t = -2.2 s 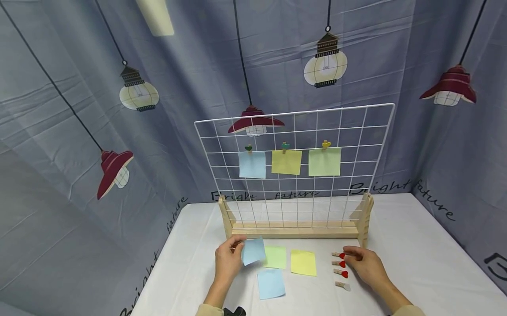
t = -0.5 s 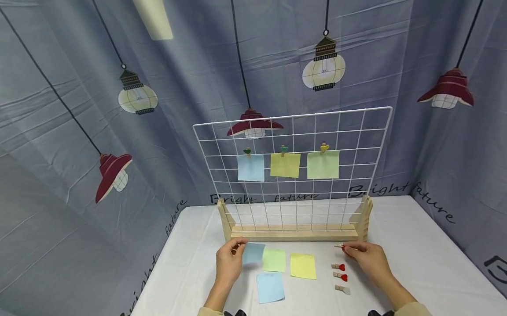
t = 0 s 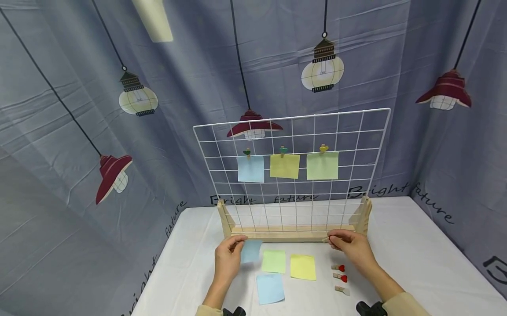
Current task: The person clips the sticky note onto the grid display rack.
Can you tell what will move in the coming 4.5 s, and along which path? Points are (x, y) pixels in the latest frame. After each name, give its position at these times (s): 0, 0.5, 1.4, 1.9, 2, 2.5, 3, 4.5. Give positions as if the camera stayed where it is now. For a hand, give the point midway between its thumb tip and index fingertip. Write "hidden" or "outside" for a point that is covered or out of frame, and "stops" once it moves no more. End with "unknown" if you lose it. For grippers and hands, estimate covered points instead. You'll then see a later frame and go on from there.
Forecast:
blue sticky note: (250, 250) (249, 246) (248, 233) (245, 222) (245, 220) (242, 211) (239, 207) (238, 204)
wooden clip with red heart: (328, 239) (306, 233) (272, 225) (257, 213) (255, 212) (248, 204) (242, 194) (239, 190)
left hand: (251, 241) (248, 233) (246, 222) (240, 213) (240, 211) (237, 202) (234, 199) (237, 197)
right hand: (336, 236) (312, 229) (278, 222) (262, 210) (261, 210) (254, 202) (248, 192) (245, 191)

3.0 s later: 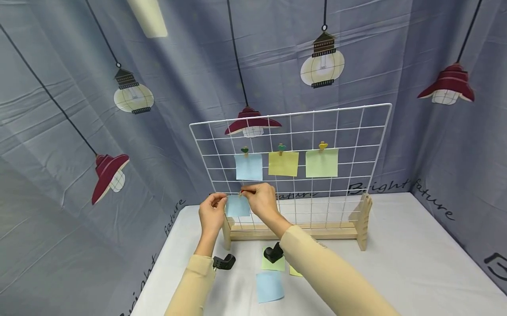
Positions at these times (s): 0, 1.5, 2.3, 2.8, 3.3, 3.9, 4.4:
left hand: (232, 197) (235, 195) (235, 196) (235, 195) (239, 197) (248, 208) (254, 216)
right hand: (247, 190) (243, 189) (242, 188) (241, 192) (245, 196) (260, 203) (286, 213)

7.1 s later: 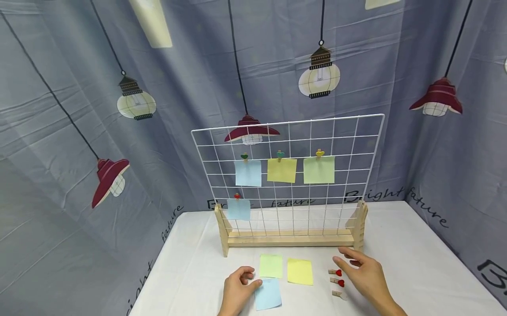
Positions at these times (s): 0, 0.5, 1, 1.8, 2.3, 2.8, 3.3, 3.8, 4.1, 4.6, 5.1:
blue sticky note: (268, 294) (268, 294) (267, 293) (264, 285) (265, 282) (267, 281) (268, 277) (268, 267) (266, 263) (266, 247) (267, 240)
wooden clip with red heart: (335, 272) (335, 272) (335, 272) (335, 272) (335, 272) (334, 274) (334, 268) (327, 256) (317, 244) (295, 226) (283, 217)
left hand: (265, 277) (266, 284) (266, 286) (264, 271) (265, 268) (266, 267) (266, 265) (265, 257) (263, 251) (264, 235) (265, 229)
right hand: (342, 252) (341, 255) (342, 257) (346, 265) (345, 270) (345, 273) (344, 270) (336, 256) (325, 243) (303, 223) (291, 215)

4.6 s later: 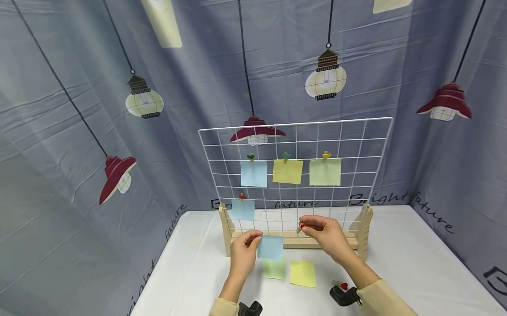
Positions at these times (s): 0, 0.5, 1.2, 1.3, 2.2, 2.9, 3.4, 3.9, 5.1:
blue sticky note: (270, 248) (272, 241) (273, 228) (273, 226) (273, 213) stops
wooden clip with red heart: (300, 227) (289, 218) (281, 210) (280, 209) (276, 199) stops
left hand: (268, 236) (270, 229) (270, 218) (270, 215) (269, 204) (270, 202) (270, 202) (270, 202) (273, 210)
right hand: (307, 225) (296, 216) (289, 208) (288, 206) (283, 197) (281, 196) (279, 196) (278, 195) (289, 202)

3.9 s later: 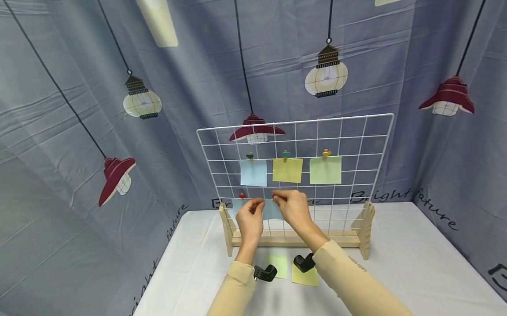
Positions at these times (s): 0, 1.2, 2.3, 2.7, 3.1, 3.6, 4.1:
left hand: (270, 201) (273, 210) (274, 229) (268, 239) (264, 243) (267, 251) (273, 251)
right hand: (279, 194) (289, 201) (312, 230) (331, 239) (342, 243) (344, 254) (344, 259)

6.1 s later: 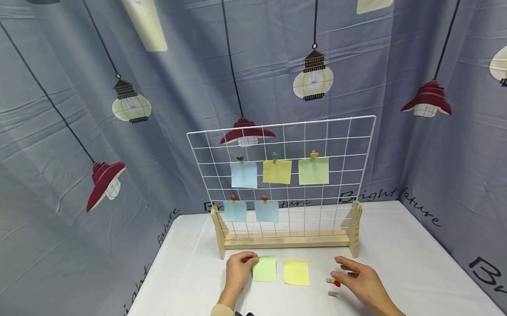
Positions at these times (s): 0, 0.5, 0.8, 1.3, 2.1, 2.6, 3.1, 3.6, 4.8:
green sticky note: (265, 269) (265, 265) (265, 263) (268, 260) (275, 257) (279, 251) (285, 241) (291, 229) (297, 213)
wooden clip with red heart: (334, 282) (334, 282) (334, 282) (333, 281) (335, 275) (334, 258) (323, 235) (310, 213) (298, 197)
left hand: (264, 257) (262, 254) (263, 251) (266, 249) (273, 244) (276, 237) (282, 229) (288, 219) (292, 204)
right hand: (339, 266) (341, 272) (342, 277) (340, 283) (343, 276) (339, 260) (328, 232) (318, 211) (306, 195)

